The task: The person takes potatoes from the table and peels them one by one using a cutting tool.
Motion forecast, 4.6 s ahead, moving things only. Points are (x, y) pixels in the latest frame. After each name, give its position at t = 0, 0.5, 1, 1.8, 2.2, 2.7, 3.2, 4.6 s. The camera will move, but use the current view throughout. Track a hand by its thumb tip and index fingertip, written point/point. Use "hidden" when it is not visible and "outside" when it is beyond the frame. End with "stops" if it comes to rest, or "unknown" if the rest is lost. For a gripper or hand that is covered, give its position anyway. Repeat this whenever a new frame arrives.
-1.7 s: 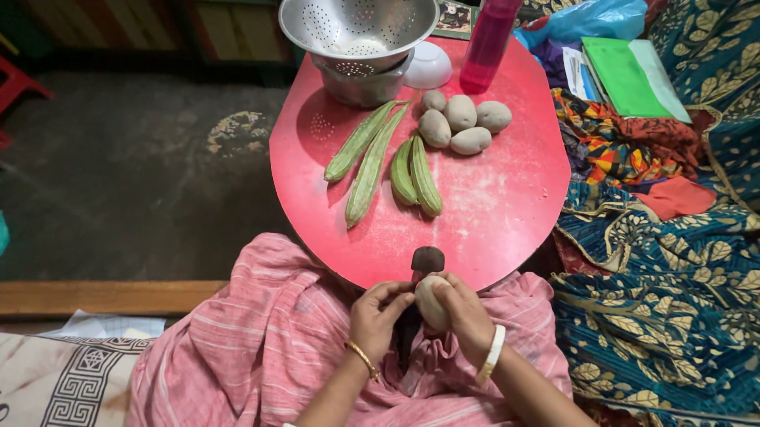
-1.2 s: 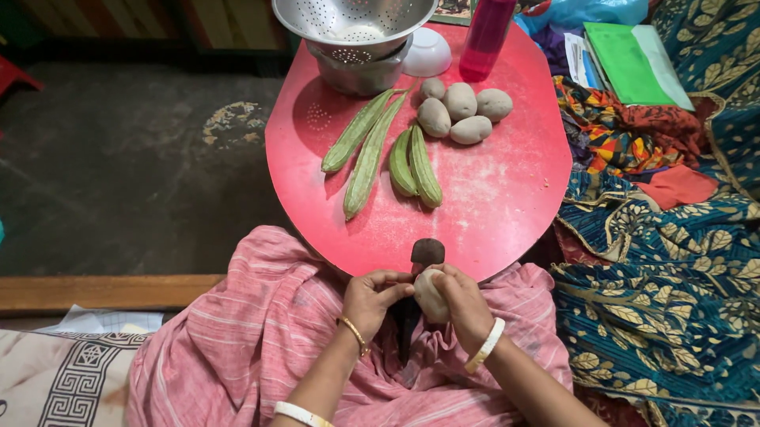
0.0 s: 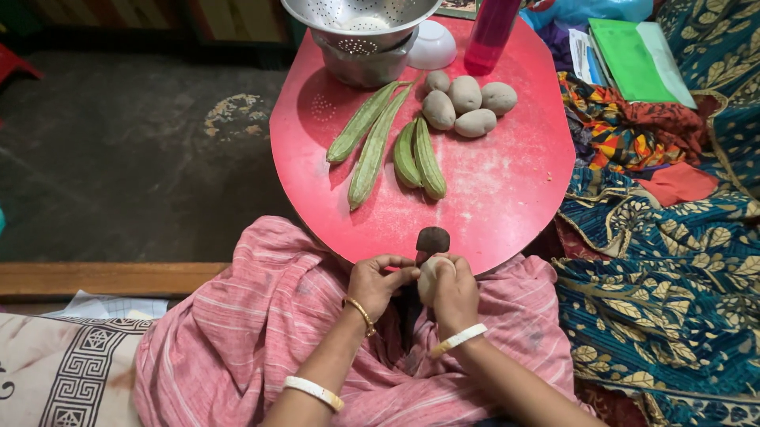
left hand: (415, 270)/(414, 265) (413, 271)/(414, 265) (417, 270)/(417, 265) (413, 270)/(413, 266) (415, 277)/(413, 266) (418, 277)/(416, 267) (420, 285)/(418, 270) (415, 277)/(415, 269)
right hand: (446, 261)/(437, 260) (447, 265)/(442, 263) (449, 259)/(440, 258) (439, 247)/(438, 240) (431, 296)/(435, 256) (430, 295)/(445, 250) (428, 297)/(450, 253) (418, 286)/(456, 253)

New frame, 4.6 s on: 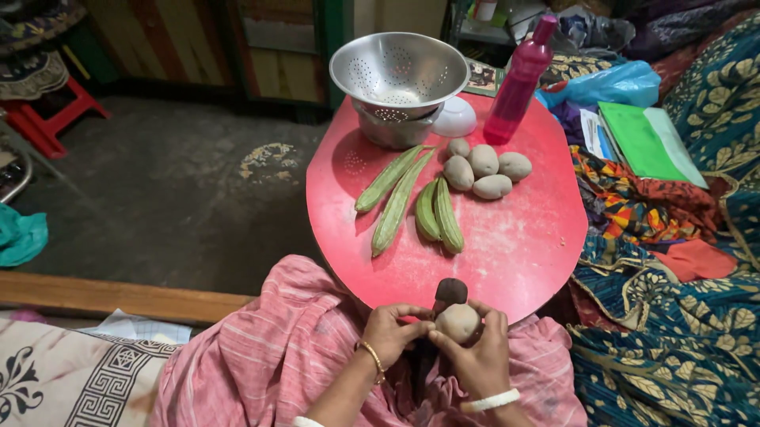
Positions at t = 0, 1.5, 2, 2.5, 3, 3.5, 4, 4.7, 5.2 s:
oval brown potato: (457, 324) (463, 321) (460, 342) (468, 327) (467, 322) (466, 319) (466, 319) (462, 320) (465, 312)
left hand: (430, 324)/(430, 316) (434, 318)/(433, 310) (434, 336)/(434, 329) (442, 319)/(441, 312) (440, 315)/(439, 311) (438, 310)/(437, 307) (441, 315)/(439, 307) (436, 312)/(436, 309) (437, 307)/(435, 302)
right hand: (433, 333)/(472, 304) (460, 331)/(476, 305) (450, 356)/(467, 321) (452, 337)/(477, 308) (448, 330)/(480, 309) (446, 326)/(478, 307) (446, 327)/(479, 308) (438, 325)/(477, 313) (470, 323)/(469, 299)

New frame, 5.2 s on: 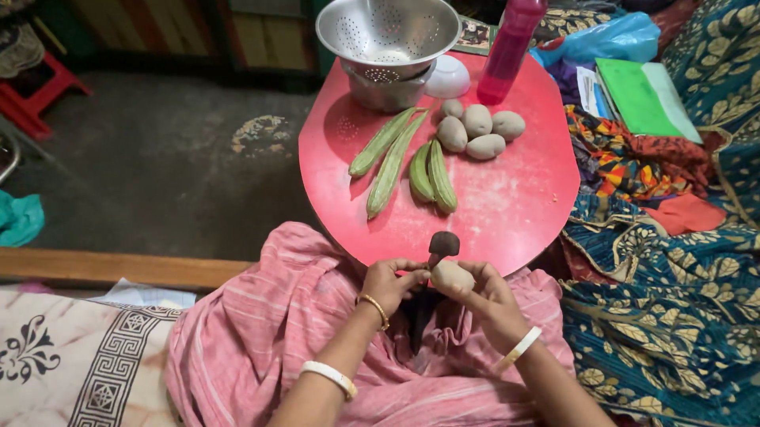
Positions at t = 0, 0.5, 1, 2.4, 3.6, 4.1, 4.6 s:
oval brown potato: (452, 278) (449, 294) (447, 290) (449, 282) (448, 284) (450, 289) (450, 291)
left hand: (426, 275)/(424, 271) (425, 290)/(424, 284) stops
right hand: (457, 287)/(456, 266) (448, 319)/(440, 276) (437, 309)/(445, 272) (422, 287)/(465, 267) (445, 305)/(453, 267) (437, 307)/(456, 272) (430, 305)/(453, 275)

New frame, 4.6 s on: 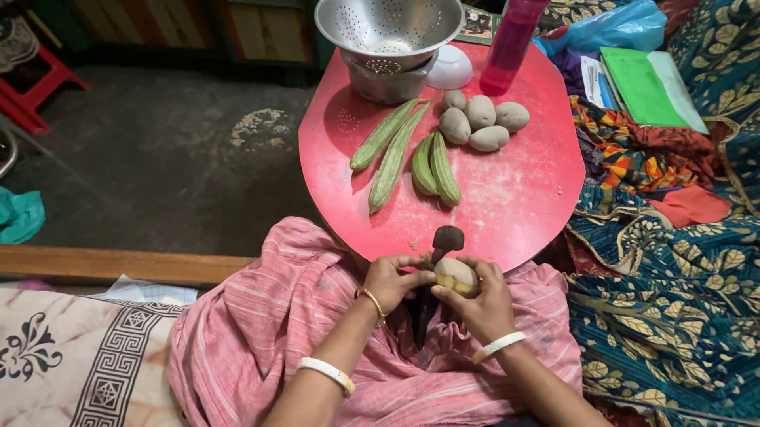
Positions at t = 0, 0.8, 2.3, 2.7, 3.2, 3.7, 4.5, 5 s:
right hand: (436, 290)/(460, 260) (431, 282)/(459, 261) (453, 299)/(450, 251) (453, 309)/(450, 250) (445, 302)/(447, 253) (438, 300)/(448, 252) (433, 280)/(455, 247) (428, 277)/(463, 245)

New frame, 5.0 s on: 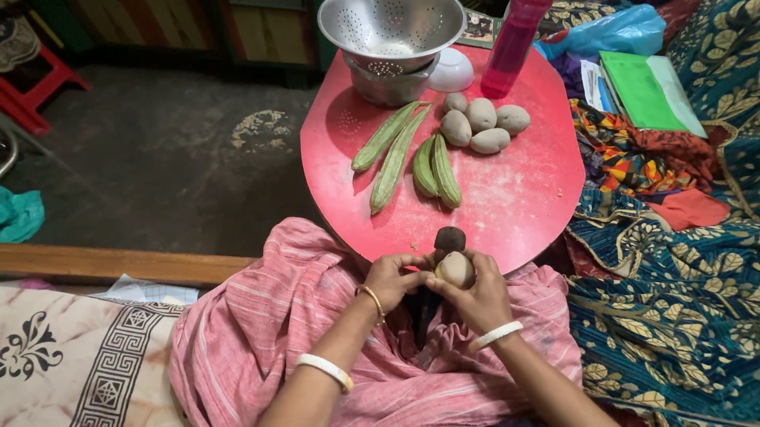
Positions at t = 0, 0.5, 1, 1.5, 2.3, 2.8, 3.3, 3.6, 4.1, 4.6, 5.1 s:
right hand: (430, 284)/(464, 253) (430, 276)/(468, 261) (429, 276)/(470, 267) (454, 294)/(462, 257) (444, 294)/(455, 267) (437, 286)/(459, 267) (437, 284)/(463, 272) (435, 278)/(464, 268) (434, 278)/(465, 273) (429, 277)/(473, 276) (457, 300)/(459, 260)

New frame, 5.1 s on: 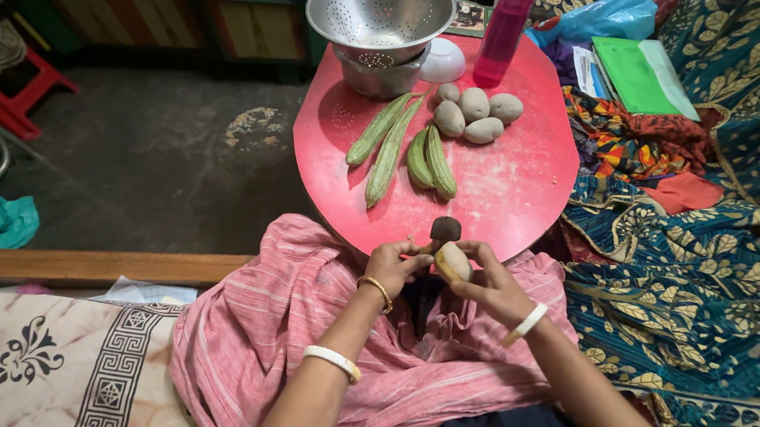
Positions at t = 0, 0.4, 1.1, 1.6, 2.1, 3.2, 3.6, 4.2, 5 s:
right hand: (454, 286)/(456, 246) (453, 296)/(450, 242) (451, 293)/(450, 244) (444, 284)/(451, 245) (436, 271)/(463, 237) (429, 259)/(474, 252) (426, 259)/(478, 251) (451, 291)/(456, 243) (452, 301)/(445, 246)

